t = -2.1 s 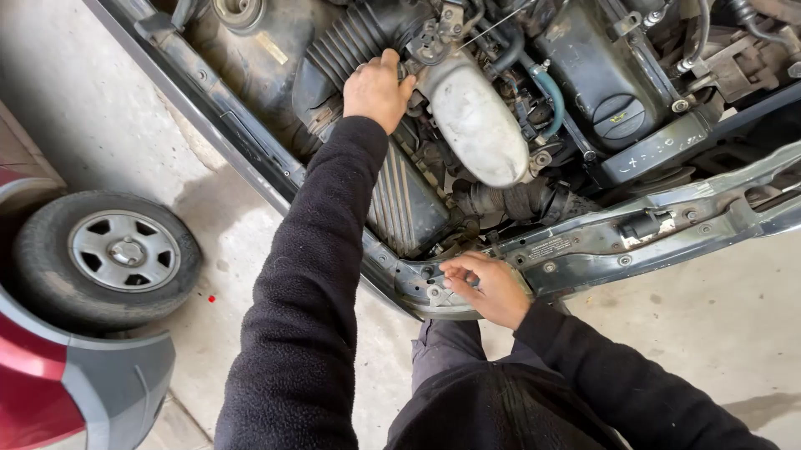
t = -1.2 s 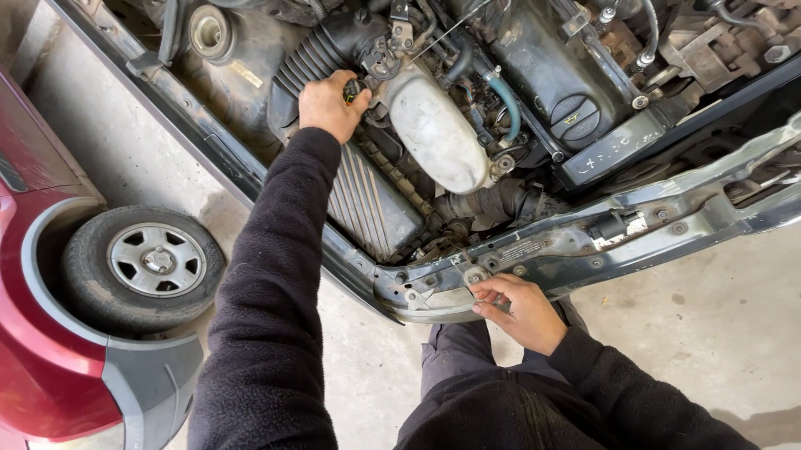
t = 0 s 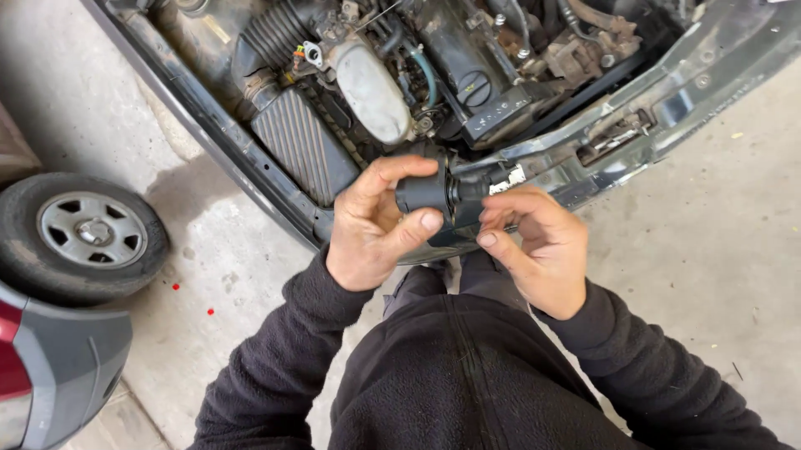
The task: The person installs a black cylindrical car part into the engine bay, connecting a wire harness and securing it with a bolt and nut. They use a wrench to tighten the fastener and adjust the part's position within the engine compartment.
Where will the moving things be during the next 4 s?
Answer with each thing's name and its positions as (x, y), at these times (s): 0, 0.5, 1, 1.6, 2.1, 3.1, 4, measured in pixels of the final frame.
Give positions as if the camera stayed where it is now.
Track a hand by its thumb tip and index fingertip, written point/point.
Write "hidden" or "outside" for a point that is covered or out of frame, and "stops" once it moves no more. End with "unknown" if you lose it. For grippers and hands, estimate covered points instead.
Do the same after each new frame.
old black cylindrical valve with dark tip: (432, 198) (439, 290) (524, 290) (556, 177) (455, 237) (398, 204) (423, 209)
new black cylindrical valve with silver tip: hidden hidden hidden hidden hidden (451, 167) (455, 195)
left hand: (436, 220)/(432, 167) (444, 319)/(445, 273) (533, 317)/(541, 281) (563, 185)/(560, 164) (463, 241)/(447, 232) (397, 204)/(397, 188) (431, 210)/(430, 198)
right hand: (479, 239)/(484, 208) (470, 307)/(478, 274) (547, 305)/(555, 272) (720, 241)/(729, 208) (534, 191)/(526, 164) (458, 184)/(447, 144) (470, 219)/(443, 166)

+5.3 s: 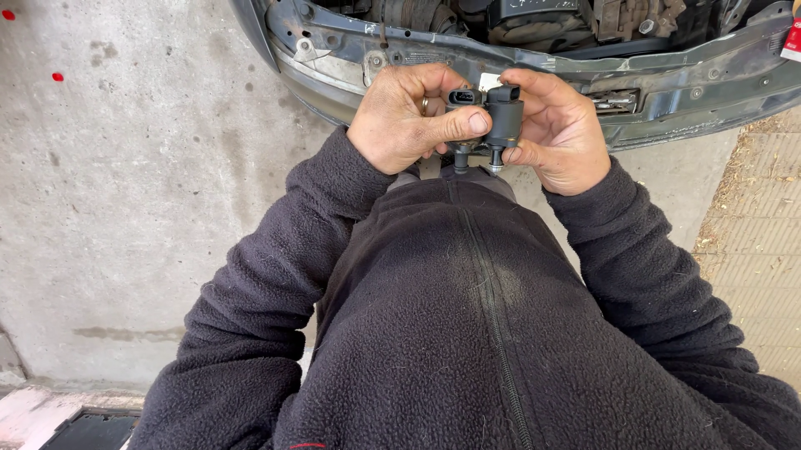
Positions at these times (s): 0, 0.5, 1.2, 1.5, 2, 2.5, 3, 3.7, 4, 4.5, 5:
old black cylindrical valve with dark tip: (463, 116) (466, 112) (467, 114) (469, 115) (420, 96) (489, 86) hidden hidden hidden hidden hidden
new black cylindrical valve with silver tip: (503, 120) (507, 116) (509, 120) (511, 121) (598, 120) (647, 149) (505, 126) outside outside outside outside
left hand: (486, 120)/(474, 107) (488, 116)/(477, 108) (489, 122)/(478, 106) (491, 124)/(481, 105) (424, 103)/(415, 85) (488, 99)/(486, 71) (504, 130)/(507, 104) outside outside outside outside
right hand: (504, 158)/(507, 82) (508, 159)/(509, 74) (513, 162)/(512, 80) (512, 163)/(516, 81) (582, 155)/(618, 85) (635, 178)/(664, 115) (509, 154)/(514, 107) (463, 63)/(475, 35) (476, 48)/(484, 28) (492, 46)/(498, 26) (490, 44)/(496, 25)

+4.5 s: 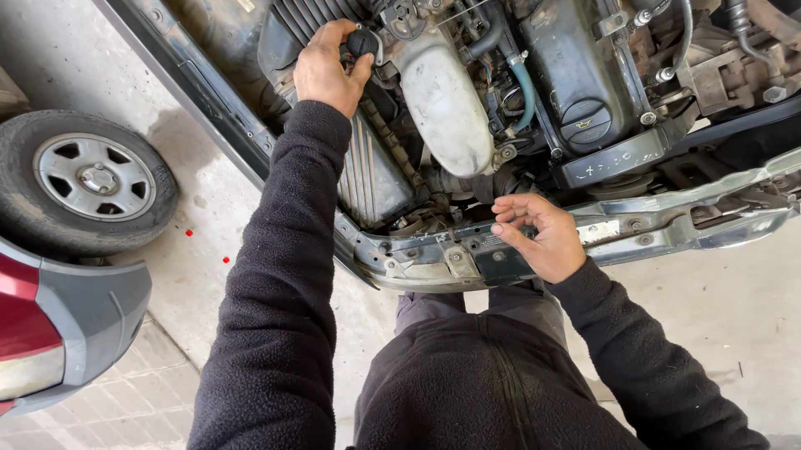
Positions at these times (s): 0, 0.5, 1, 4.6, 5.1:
new black cylindrical valve with silver tip: (360, 44) (362, 48) (366, 46) hidden (372, 118)

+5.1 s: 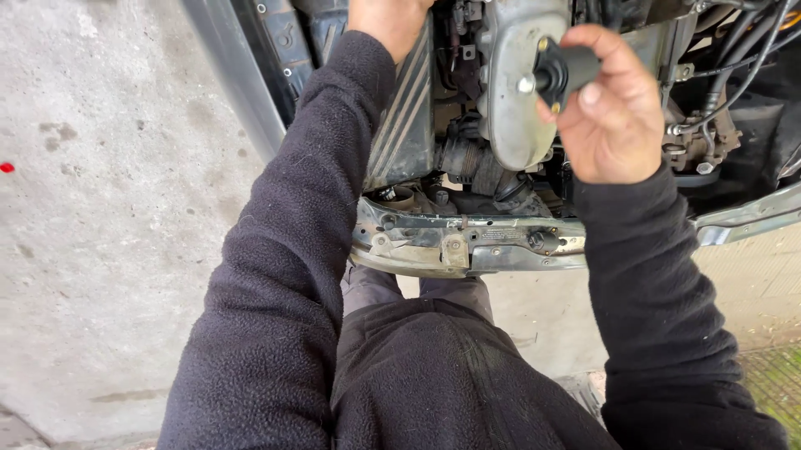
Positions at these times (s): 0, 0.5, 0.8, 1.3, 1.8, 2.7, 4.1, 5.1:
new black cylindrical valve with silver tip: (566, 71) (589, 96) (569, 15) outside outside outside (529, 79) (539, 61)
wire harness with yellow and orange connector: hidden hidden hidden outside outside outside (426, 1) hidden
right hand: (588, 84)/(573, 48) (617, 110)/(589, 64) (571, 38)/outside outside outside outside (525, 89)/(539, 65) (539, 78)/(553, 46)

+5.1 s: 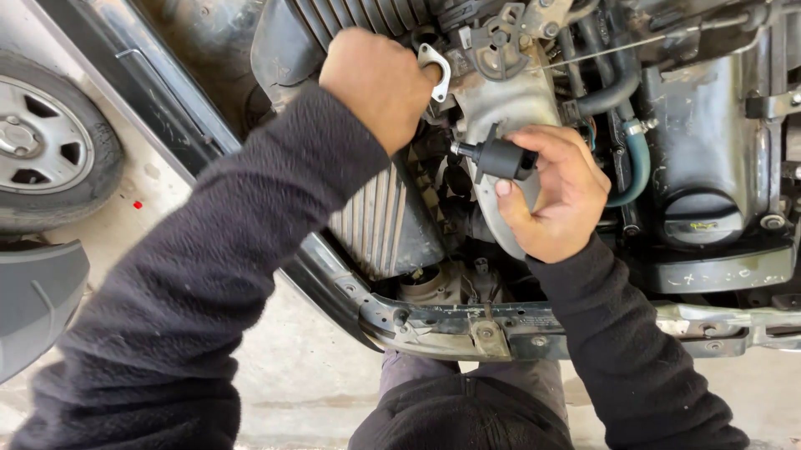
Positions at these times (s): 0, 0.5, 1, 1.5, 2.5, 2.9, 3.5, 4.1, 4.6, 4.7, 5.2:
new black cylindrical valve with silver tip: (501, 157) (501, 163) (495, 166) (496, 164) (494, 138) (481, 138) (484, 148) (484, 150) (488, 150) stops
left hand: (410, 91)/(412, 75) (395, 91)/(419, 82) (415, 99)/(410, 89) (438, 111)/(425, 72) (371, 100)/(374, 76) (358, 108)/(353, 84) (361, 119)/(357, 84) (358, 118)/(361, 89) (358, 112)/(362, 89) (359, 108)/(361, 85) (355, 106)/(356, 84)
right hand: (503, 179)/(520, 137) (500, 182)/(516, 144) (496, 185)/(511, 148) (497, 182)/(513, 144) (490, 160)/(508, 123) (474, 157)/(502, 117) (472, 162)/(507, 131) (477, 163)/(507, 133) stops

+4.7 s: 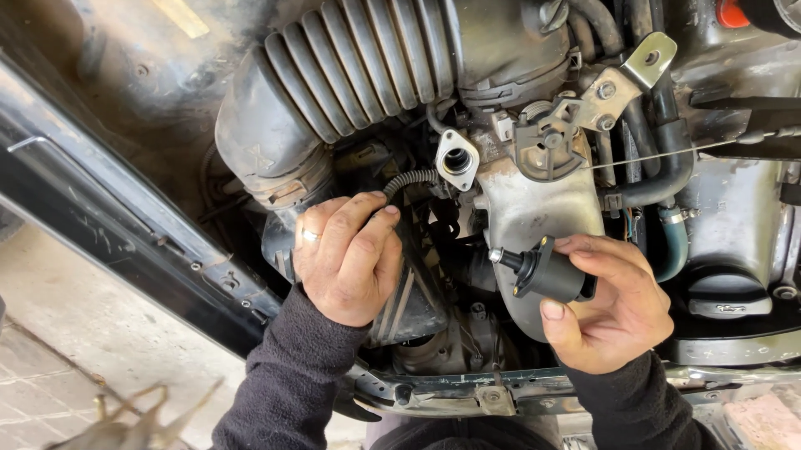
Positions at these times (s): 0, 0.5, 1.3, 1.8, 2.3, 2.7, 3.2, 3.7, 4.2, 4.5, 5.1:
new black cylindrical valve with silver tip: (553, 274) (559, 272) (504, 276) (539, 283) (564, 296) (548, 292) (509, 266) (438, 230) (428, 229) (434, 231) (423, 230)
left hand: (382, 219)/(390, 205) (379, 223)/(385, 210) (442, 281)/(399, 229) (401, 245)/(396, 230) (392, 255)/(381, 240) (387, 260)/(376, 248) (382, 269)/(366, 258) (384, 279)/(363, 266) stops
right hand: (543, 294)/(578, 254) (547, 298)/(585, 260) (503, 288)/(521, 262) (530, 305)/(568, 269) (548, 316)/(587, 279) (537, 319)/(581, 291) (518, 292)/(548, 274) (453, 252)/(452, 235) (447, 249)/(435, 236) (433, 242)/(437, 236) (424, 245)/(446, 232)

